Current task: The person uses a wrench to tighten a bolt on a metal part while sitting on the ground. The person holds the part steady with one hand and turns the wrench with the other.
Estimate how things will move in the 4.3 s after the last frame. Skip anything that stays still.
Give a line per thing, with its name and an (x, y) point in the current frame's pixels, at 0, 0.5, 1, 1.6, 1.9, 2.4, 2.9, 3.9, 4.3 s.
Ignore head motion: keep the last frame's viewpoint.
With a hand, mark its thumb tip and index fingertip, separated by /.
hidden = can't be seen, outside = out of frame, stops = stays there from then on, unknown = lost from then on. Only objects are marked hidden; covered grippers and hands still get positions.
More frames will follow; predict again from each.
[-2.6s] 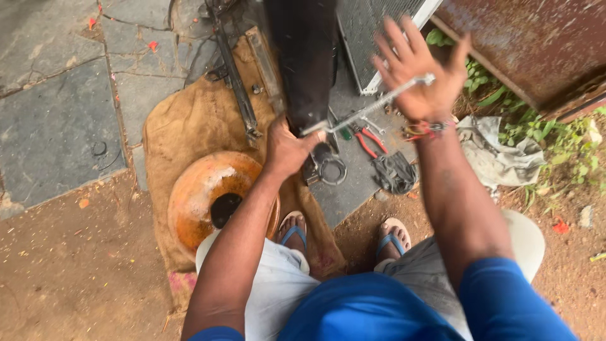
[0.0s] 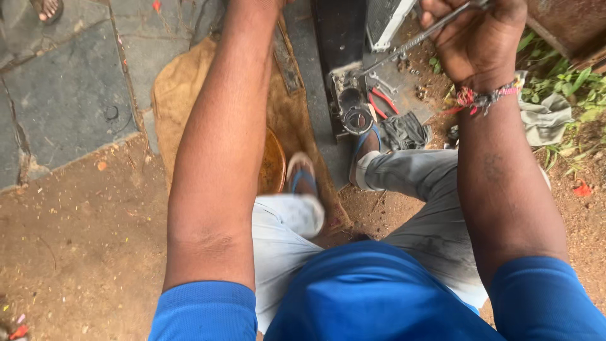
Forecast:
long silver ring wrench: (422, 36) (423, 16) (421, 27) (430, 30) (434, 27) (432, 32) (433, 39) (440, 3) (421, 7)
long black metal part with ring bracket: hidden hidden hidden (346, 5) (346, 10) (345, 14) (348, 10) outside (345, 5)
right hand: outside outside outside outside/(492, 8) outside/(487, 5) outside (562, 14)/outside outside outside

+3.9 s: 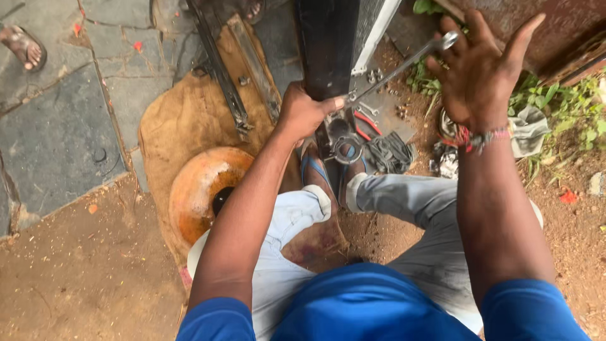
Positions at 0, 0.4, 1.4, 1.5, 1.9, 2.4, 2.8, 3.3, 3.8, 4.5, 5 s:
long silver ring wrench: (401, 68) (384, 75) (370, 92) (373, 81) (406, 100) (404, 96) (377, 78) (398, 104) (393, 86) (396, 105) (350, 82)
long black metal part with ring bracket: (328, 57) (317, 68) (331, 84) (331, 81) (329, 82) (326, 80) (321, 78) stops
left hand: (342, 109)/(336, 99) (336, 106)/(328, 94) (345, 140)/(325, 86) (347, 139)/(324, 85) (346, 133)/(325, 86) (340, 126)/(322, 86) (338, 127)/(319, 86) (340, 128)/(322, 87) (337, 126)/(318, 84) (337, 126)/(319, 85) (338, 128)/(326, 95)
right hand: (563, 20)/(458, 8) (412, 52)/(408, 35) (354, 94)/(353, 97) (359, 90)/(360, 100) (407, 90)/(394, 100) (397, 92)/(387, 102) (361, 87)/(363, 97) (398, 95)/(384, 104) (377, 83)/(372, 94) (397, 97)/(383, 106) (342, 95)/(351, 100)

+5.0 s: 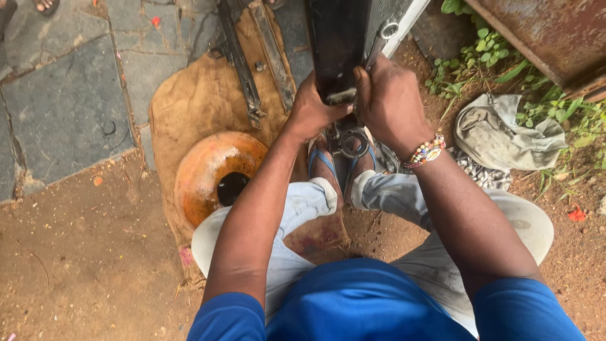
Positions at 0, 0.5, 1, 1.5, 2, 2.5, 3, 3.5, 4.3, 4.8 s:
long silver ring wrench: (373, 59) (398, 72) (421, 72) (422, 74) (421, 83) (397, 60) (417, 74) (390, 63) (430, 76) (401, 77)
long black metal part with ring bracket: (339, 51) (343, 51) (344, 50) (344, 52) (344, 50) (342, 52) (338, 50) (344, 52) (360, 60) (354, 59)
right hand: (363, 71)/(372, 79) (375, 75)/(377, 86) (403, 67)/(396, 79) (408, 69)/(399, 81) (420, 74)/(405, 84) (381, 69)/(381, 76) (399, 72)/(394, 78) (369, 79)/(368, 68) (412, 78)/(405, 85) (378, 87)/(380, 91)

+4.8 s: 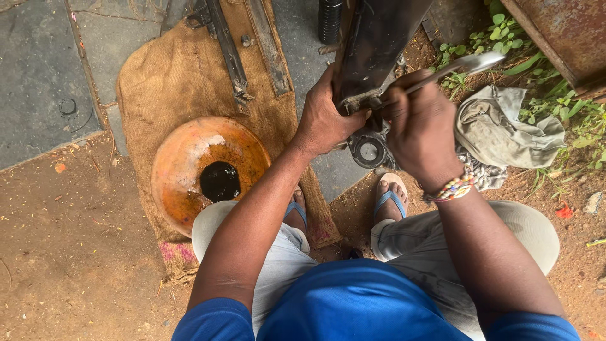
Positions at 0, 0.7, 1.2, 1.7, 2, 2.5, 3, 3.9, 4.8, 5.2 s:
long silver ring wrench: (431, 79) (462, 82) (442, 95) (455, 83) (453, 86) (454, 83) (458, 84) (447, 83) (452, 87) (457, 79)
right hand: (403, 88)/(404, 92) (438, 85)/(427, 92) (406, 97)/(406, 101) (417, 91)/(413, 96) (436, 82)/(424, 89) (413, 89)/(410, 94) (424, 86)/(417, 91) (434, 78)/(420, 85) (430, 85)/(418, 91) (423, 84)/(417, 91)

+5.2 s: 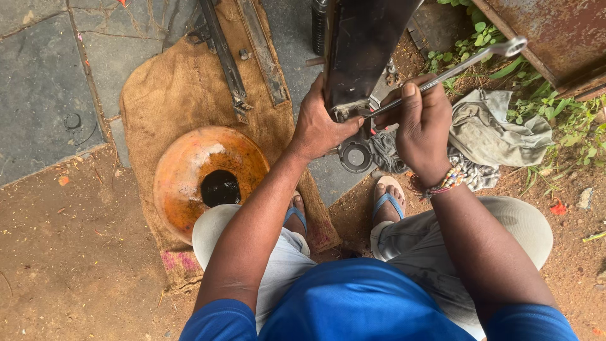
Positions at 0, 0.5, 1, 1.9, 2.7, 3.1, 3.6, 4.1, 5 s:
long silver ring wrench: (441, 78) (429, 92) (438, 81) (446, 83) (438, 69) (431, 89) (440, 75) (443, 77) (435, 87)
left hand: (361, 120)/(347, 74) (358, 114)/(342, 69) (359, 114)/(345, 73) (361, 114)/(349, 70) (362, 113)/(351, 69) (357, 112)/(345, 70) (364, 114)/(353, 73) (351, 103)/(356, 92) (351, 103)/(351, 93)
right hand: (410, 83)/(405, 91) (420, 85)/(408, 92) (420, 77)/(407, 90) (421, 84)/(412, 88) (408, 77)/(404, 84) (420, 84)/(408, 89) (401, 81)/(399, 88) (415, 82)/(411, 88) (422, 83)/(414, 89)

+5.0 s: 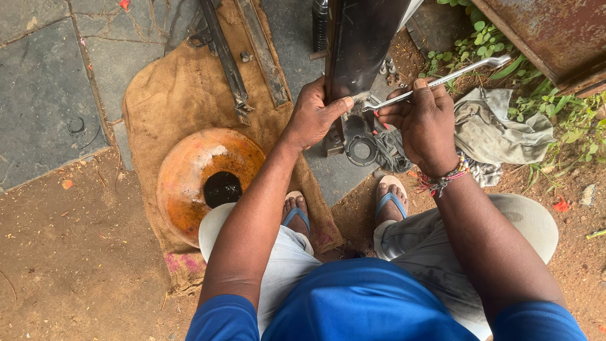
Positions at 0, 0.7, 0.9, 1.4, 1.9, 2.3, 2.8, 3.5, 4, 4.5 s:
long silver ring wrench: (435, 83) (451, 71) (439, 79) (446, 77) (438, 75) (424, 83) (439, 79) (445, 76) (419, 79) (436, 79)
right hand: (422, 80)/(414, 86) (423, 79)/(419, 84) (425, 76)/(416, 82) (406, 86)/(405, 91) (425, 75)/(415, 81) (394, 90)/(395, 95) (426, 76)/(416, 83) (428, 77)/(420, 81) (390, 91)/(392, 96) (425, 76)/(414, 82)

